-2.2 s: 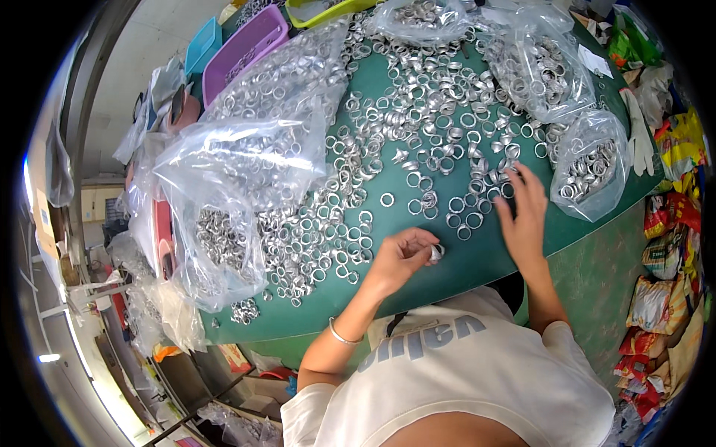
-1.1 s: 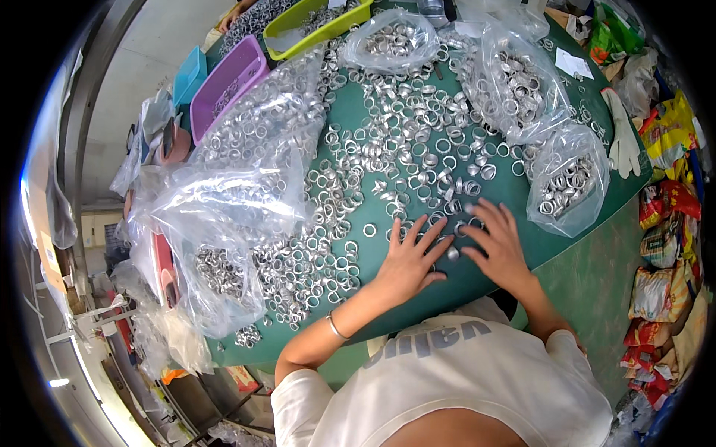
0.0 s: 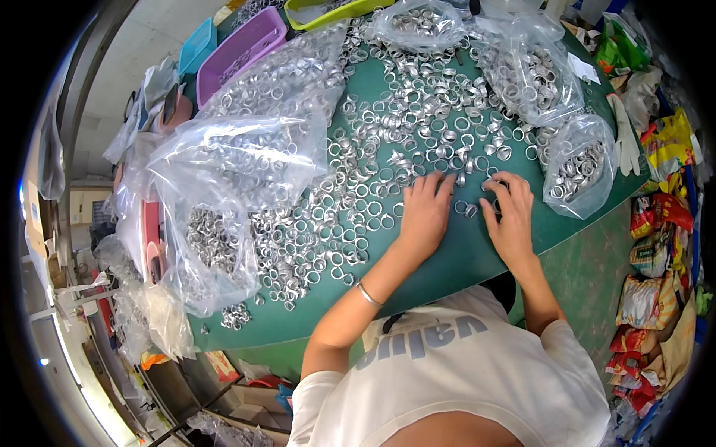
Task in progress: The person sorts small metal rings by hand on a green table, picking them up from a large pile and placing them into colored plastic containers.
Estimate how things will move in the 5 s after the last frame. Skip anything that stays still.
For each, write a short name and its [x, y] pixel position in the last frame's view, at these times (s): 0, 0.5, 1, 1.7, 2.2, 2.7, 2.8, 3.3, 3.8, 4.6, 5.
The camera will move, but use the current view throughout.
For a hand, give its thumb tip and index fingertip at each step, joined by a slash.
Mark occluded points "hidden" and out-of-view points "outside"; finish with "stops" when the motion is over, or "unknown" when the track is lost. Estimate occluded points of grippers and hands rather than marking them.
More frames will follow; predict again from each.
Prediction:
small silver ring: [461, 207] [438, 219] [294, 275] [238, 322] hidden hidden hidden hidden hidden hidden hidden
left hand: [449, 198]/[451, 180] [439, 227]/[445, 211] [288, 279]/[284, 269] [248, 326]/[236, 315] [455, 265]/[459, 239] [420, 225]/[424, 200] [425, 221]/[434, 197] [444, 225]/[455, 203] [430, 218]/[436, 200] [421, 205]/[420, 188] [402, 191]/[401, 175]
right hand: [483, 204]/[487, 190] [468, 189]/[469, 176] [485, 206]/[483, 190] [470, 240]/[465, 222] [497, 226]/[501, 213] [461, 234]/[464, 195] [449, 234]/[441, 202] [484, 174]/[486, 166] [481, 190]/[474, 173] [473, 173]/[481, 144] [451, 229]/[441, 203]

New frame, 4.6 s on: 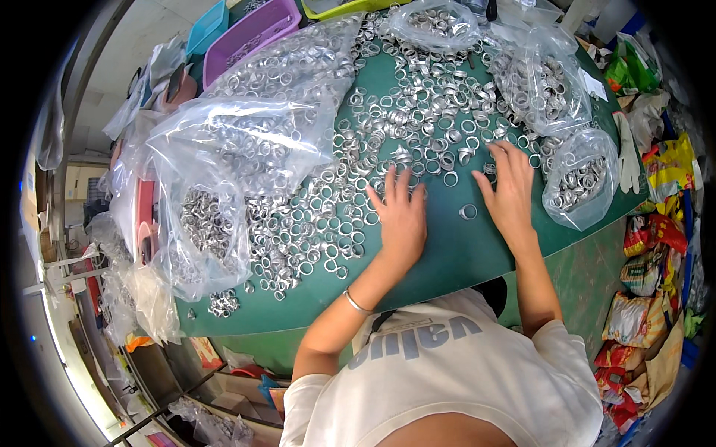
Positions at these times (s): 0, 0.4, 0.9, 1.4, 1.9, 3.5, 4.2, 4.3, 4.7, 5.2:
round-faced silver ring: hidden [458, 169] [456, 173] [456, 173] [424, 186] [418, 190] stops
silver ring: hidden hidden hidden [489, 174] [489, 174] [481, 173] [456, 171] [447, 200] [453, 215] hidden
left hand: [421, 203]/[421, 185] [403, 187]/[404, 171] [422, 195]/[424, 185] [437, 235]/[440, 200] [428, 253]/[428, 231] [434, 267]/[433, 251] [437, 269]/[444, 253] [437, 270]/[445, 252] [444, 250]/[456, 219] [444, 268]/[453, 251]
right hand: [476, 176]/[487, 148] [449, 229]/[441, 202] [468, 195]/[467, 179] [449, 229]/[441, 212] [435, 197]/[430, 184] [476, 173]/[477, 162] [460, 177]/[458, 164] [455, 214]/[452, 202] [450, 155]/[450, 144] [469, 180]/[470, 164]

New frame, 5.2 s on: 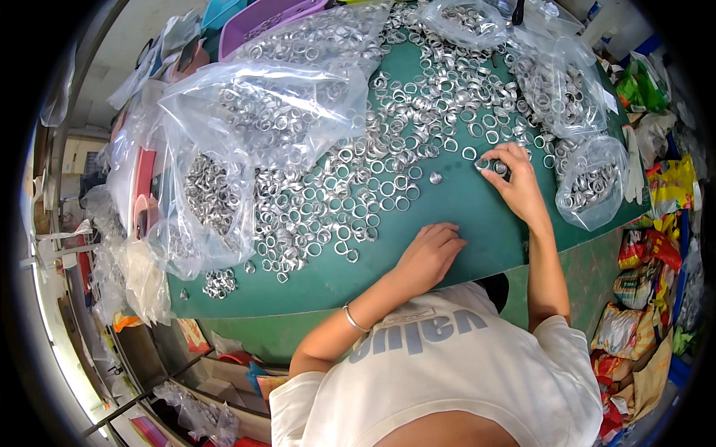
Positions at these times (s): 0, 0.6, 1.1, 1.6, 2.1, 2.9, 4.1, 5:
round-faced silver ring: [435, 178] [435, 178] [435, 178] [435, 178] [435, 178] [435, 178] [435, 178] [441, 197]
silver ring: [482, 164] [466, 187] [459, 200] [459, 201] [459, 201] [456, 198] hidden hidden
left hand: [455, 258]/[465, 242] [443, 259]/[455, 242] [462, 246]/[463, 224] [456, 249]/[453, 212] [454, 251]/[461, 235] [460, 233]/[467, 208] [447, 218]/[451, 210] [436, 197]/[442, 185]
right hand: [485, 173]/[487, 158] [482, 137]/[485, 132] [470, 138]/[472, 135] [473, 217]/[478, 210] [471, 121]/[473, 116] [493, 138]/[496, 134] [453, 182]/[451, 172] [461, 187]/[451, 188]

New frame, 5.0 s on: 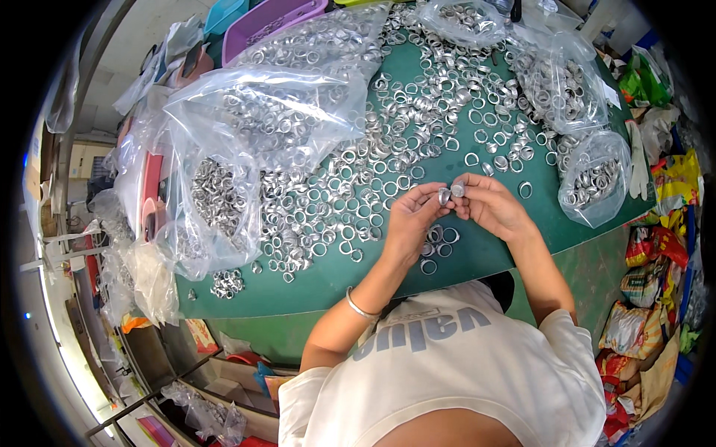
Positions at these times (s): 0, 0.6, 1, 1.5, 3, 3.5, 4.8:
handful of silver rings: hidden [442, 221] [443, 214] [460, 212] [451, 218] [460, 213] [388, 179]
left hand: [439, 196]/[444, 184] [441, 208]/[458, 204] [441, 201]/[457, 197] [461, 192]/[471, 191] [462, 200]/[472, 193] [459, 184]/[481, 181] [386, 159]/[371, 142]
right hand: [464, 186]/[454, 187] [494, 181]/[501, 162] [508, 174]/[513, 164] [501, 162]/[502, 156] [496, 138]/[502, 126] [490, 195]/[488, 180] [510, 174]/[516, 155]

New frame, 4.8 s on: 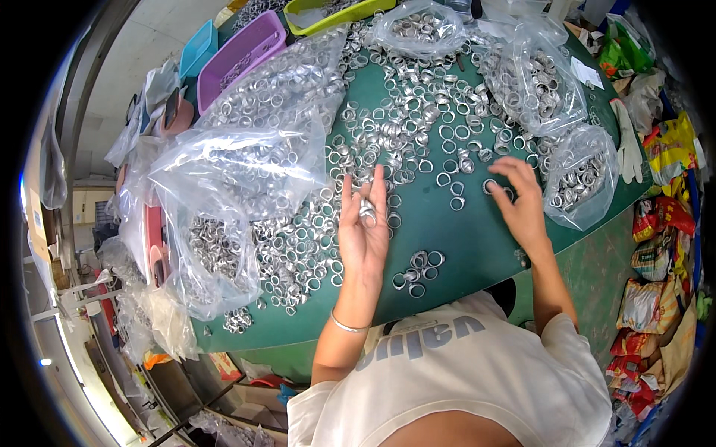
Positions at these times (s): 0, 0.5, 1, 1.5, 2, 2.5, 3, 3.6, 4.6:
handful of silver rings: [367, 210] [383, 226] [398, 233] [414, 240] [429, 248] [422, 246] [419, 248] [404, 240] [389, 236]
thin silver ring: [490, 187] [489, 186] [454, 218] [454, 218] [454, 218] [454, 218] [454, 218] [454, 218] [428, 251]
wide silver ring: hidden hidden hidden hidden [499, 140] [499, 140] [488, 144] [456, 209] hidden
left hand: [360, 193]/[347, 174] [383, 206]/[381, 186] [424, 235]/[431, 229] [412, 219]/[411, 204] [436, 213]/[445, 206] [428, 218]/[430, 200] [428, 223]/[440, 214] [403, 214]/[409, 201] [381, 213]/[383, 197]
right hand: [490, 186]/[493, 166] [496, 185]/[503, 173] [483, 161]/[485, 150] [492, 155]/[490, 146] [468, 202]/[466, 189] [465, 186]/[459, 159] [482, 145]/[477, 135] [454, 205]/[441, 197] [443, 258]/[436, 244]

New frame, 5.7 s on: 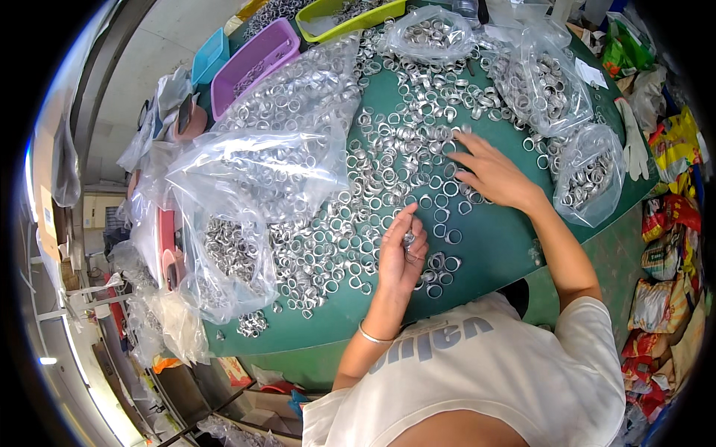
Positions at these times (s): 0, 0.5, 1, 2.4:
handful of silver rings: [408, 238] [416, 240] [425, 241] [429, 239]
left hand: [406, 216]/[413, 203] [413, 218]/[421, 204] [421, 225]/[424, 203] [421, 222]/[437, 204]
right hand: [460, 179]/[453, 152] [440, 197]/[432, 161] [465, 133]/[468, 127] [457, 177]/[461, 170]

